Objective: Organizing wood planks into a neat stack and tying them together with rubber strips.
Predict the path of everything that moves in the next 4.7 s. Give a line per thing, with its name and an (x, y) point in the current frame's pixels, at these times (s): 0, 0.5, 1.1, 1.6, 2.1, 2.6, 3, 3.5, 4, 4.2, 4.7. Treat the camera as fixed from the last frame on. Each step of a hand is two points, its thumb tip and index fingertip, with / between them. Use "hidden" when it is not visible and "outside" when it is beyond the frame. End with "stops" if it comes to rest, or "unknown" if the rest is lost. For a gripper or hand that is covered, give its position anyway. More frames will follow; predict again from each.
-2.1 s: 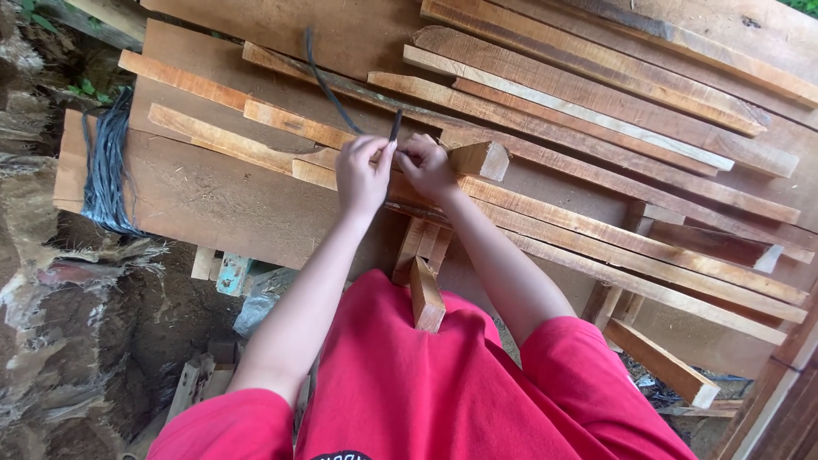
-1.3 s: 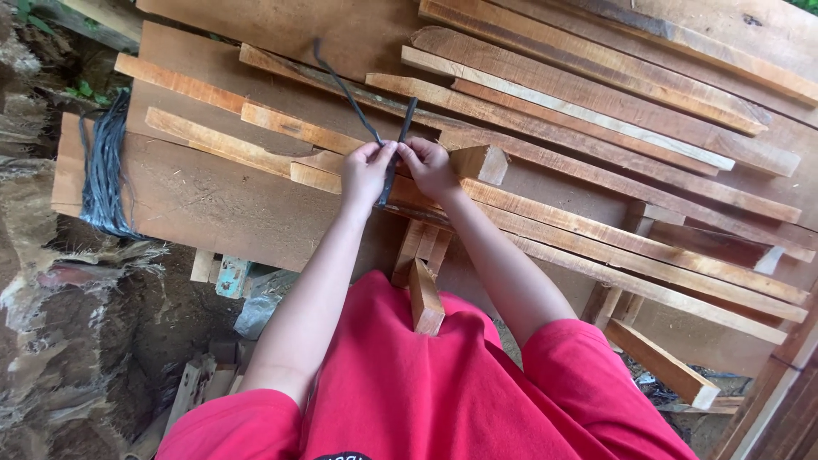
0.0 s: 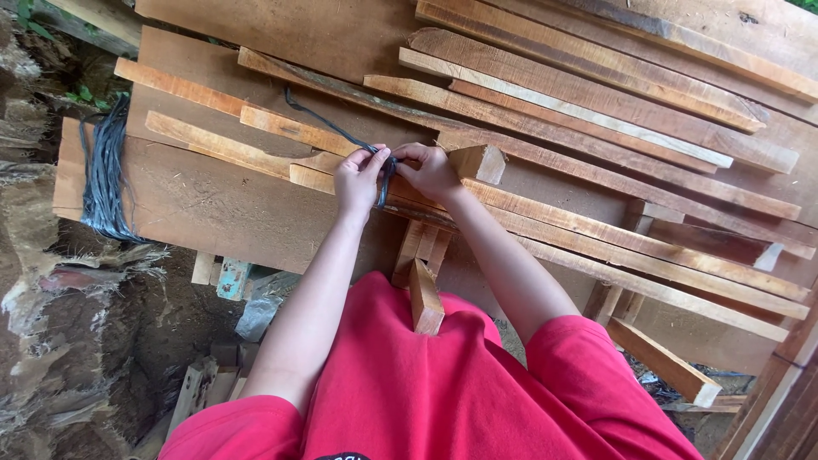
dark grey rubber strip: (386, 161) (386, 162) (382, 181) (388, 152) (402, 138) (390, 158) (388, 161) (391, 146) stops
left hand: (388, 152)/(385, 148) (382, 147)/(381, 145) (387, 190)/(390, 207) (386, 123)/(390, 151) (403, 141)/(403, 170) (388, 99)/(393, 126) (388, 168)/(381, 149) (391, 151)/(384, 165) stops
right hand: (396, 168)/(392, 160) (393, 163)/(387, 153) (395, 144)/(397, 148) (393, 141)/(392, 151) (404, 144)/(409, 150) (400, 145)/(408, 154) (395, 142)/(399, 153) (395, 144)/(395, 150) (395, 137)/(392, 143) (396, 136)/(391, 142) (397, 150)/(394, 160)

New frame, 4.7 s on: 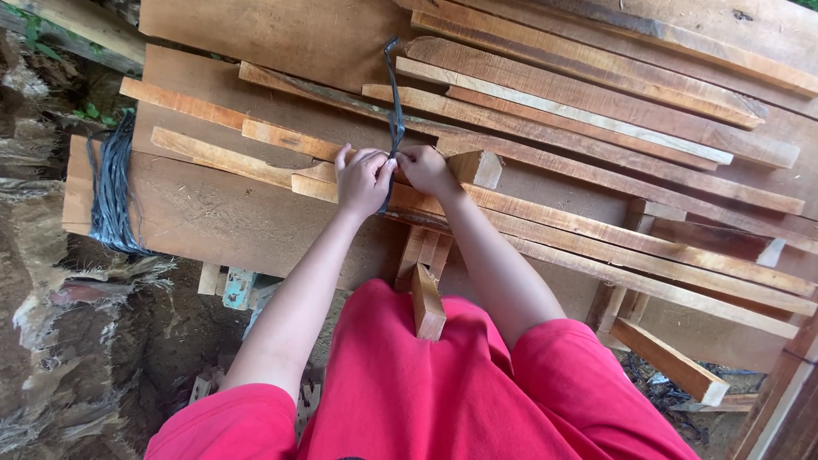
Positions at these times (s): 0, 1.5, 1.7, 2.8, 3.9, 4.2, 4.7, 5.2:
left hand: (394, 160)/(388, 172) (378, 151)/(387, 145) (376, 157)/(378, 155) (393, 157)/(387, 149) (393, 151)/(387, 153) (392, 150)/(386, 152) (400, 153)/(400, 147) (386, 121)/(386, 125)
right hand: (398, 158)/(397, 168) (395, 142)/(390, 149) (393, 143)/(391, 149) (400, 140)/(393, 148) (400, 159)/(397, 142) (402, 157)/(401, 140) (404, 155)/(401, 146) (398, 178)/(404, 177)

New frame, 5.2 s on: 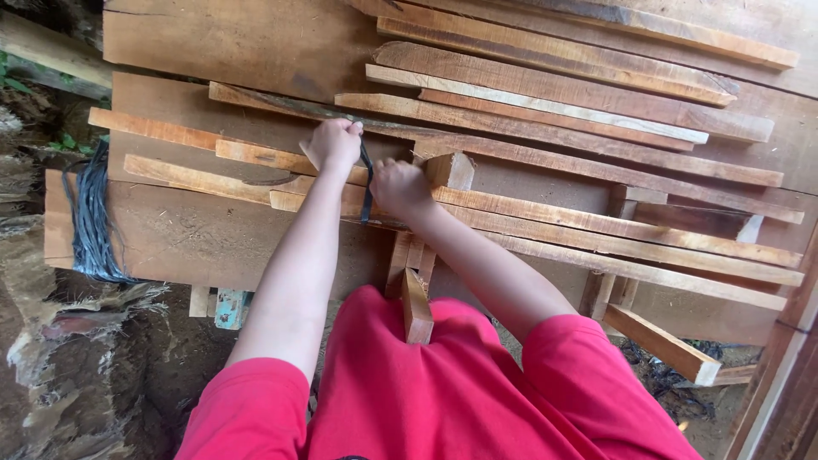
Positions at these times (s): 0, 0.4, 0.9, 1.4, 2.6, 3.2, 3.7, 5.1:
left hand: (360, 126)/(360, 131) (368, 124)/(370, 128) (373, 135)/(381, 150) (368, 133)/(375, 141) (389, 196)/(378, 169) (403, 215)/(372, 175) (322, 248)/(324, 239) (94, 243)/(88, 240)
right hand: (377, 182)/(383, 180) (382, 182)/(388, 186) (386, 168)/(383, 171) (383, 173)/(378, 184) (430, 228)/(439, 203) (457, 250)/(481, 201) (398, 241)/(393, 225) (64, 259)/(60, 245)

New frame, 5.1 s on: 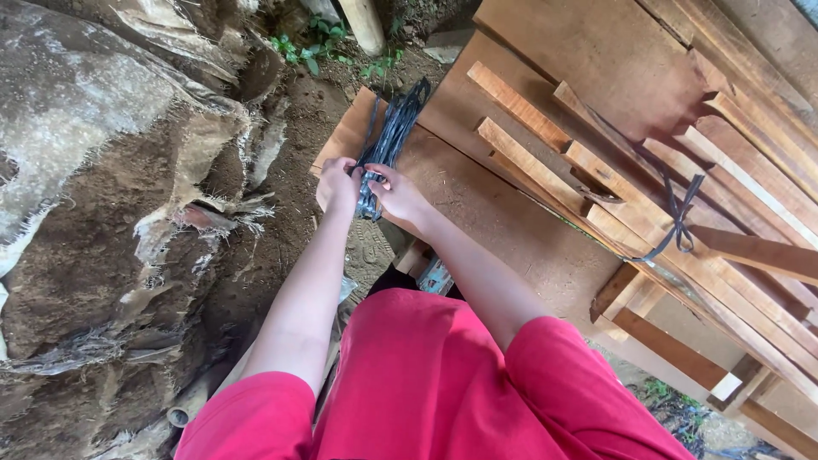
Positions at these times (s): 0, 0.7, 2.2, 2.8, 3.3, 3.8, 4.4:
thin black rubber strip: (359, 175) (379, 185) (788, 439) (794, 372) (677, 338) (647, 326) hidden
left hand: (362, 172)/(357, 168) (382, 198)/(380, 193) outside (794, 333)/(781, 299) (768, 308)/(750, 286) (772, 303)/(738, 295) (768, 322)/(723, 299)
right hand: (372, 185)/(365, 168) (387, 158)/(380, 165) outside (795, 378)/(797, 367) (675, 350)/(663, 352) (648, 329)/(642, 321) (644, 322)/(634, 314)

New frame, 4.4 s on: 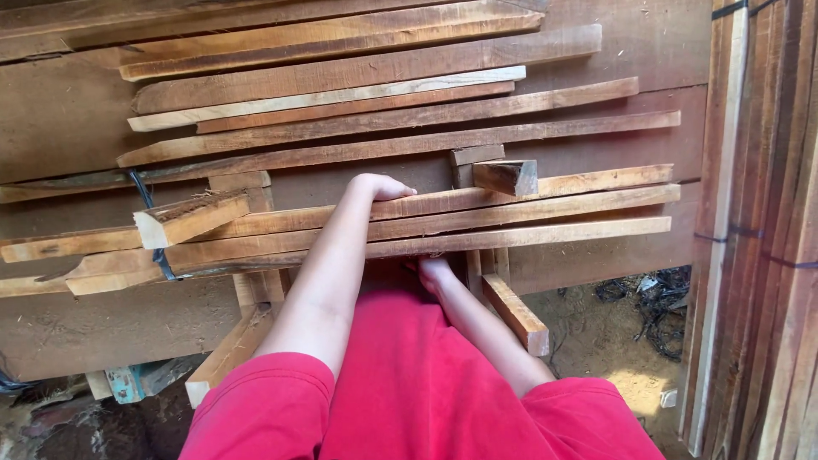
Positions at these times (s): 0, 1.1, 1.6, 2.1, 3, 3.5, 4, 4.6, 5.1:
thin black rubber strip: hidden (410, 166) (404, 174) (410, 202) (413, 157) (410, 154) (434, 168) (414, 220) (419, 218)
left hand: (416, 202)/(396, 198) (416, 181)/(397, 146) (411, 187)/(414, 190) (408, 198)/(411, 192) (419, 173)/(419, 180) (415, 167)/(417, 174) (439, 183)/(438, 197) (414, 221)/(416, 236) (423, 223)/(422, 226)
right hand: (416, 244)/(417, 238) (422, 255)/(420, 252) (415, 250)/(416, 267) (422, 235)/(419, 265) (425, 240)/(422, 265) (424, 245)/(426, 272) (421, 250)/(422, 275) (424, 257)/(427, 268) (428, 196)/(418, 205)

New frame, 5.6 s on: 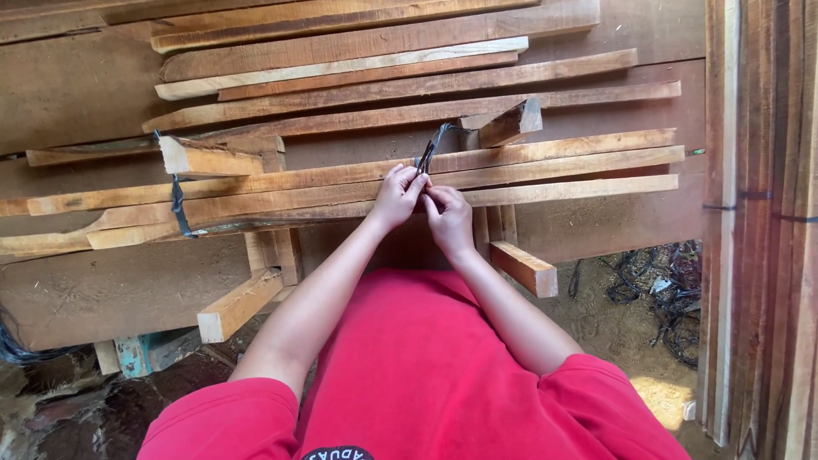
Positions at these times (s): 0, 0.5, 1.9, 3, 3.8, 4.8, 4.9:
left hand: (426, 174)/(426, 188) (423, 176)/(421, 180) (421, 164)/(421, 158) (422, 152)/(415, 161) (421, 127)/(425, 142) (425, 148)/(422, 161) (420, 146)/(420, 157)
right hand: (423, 198)/(423, 192) (431, 175)/(423, 169) (431, 149)/(427, 156) (421, 170)/(418, 161) (421, 183)/(426, 195) (426, 162)/(422, 178) (420, 165)/(419, 180)

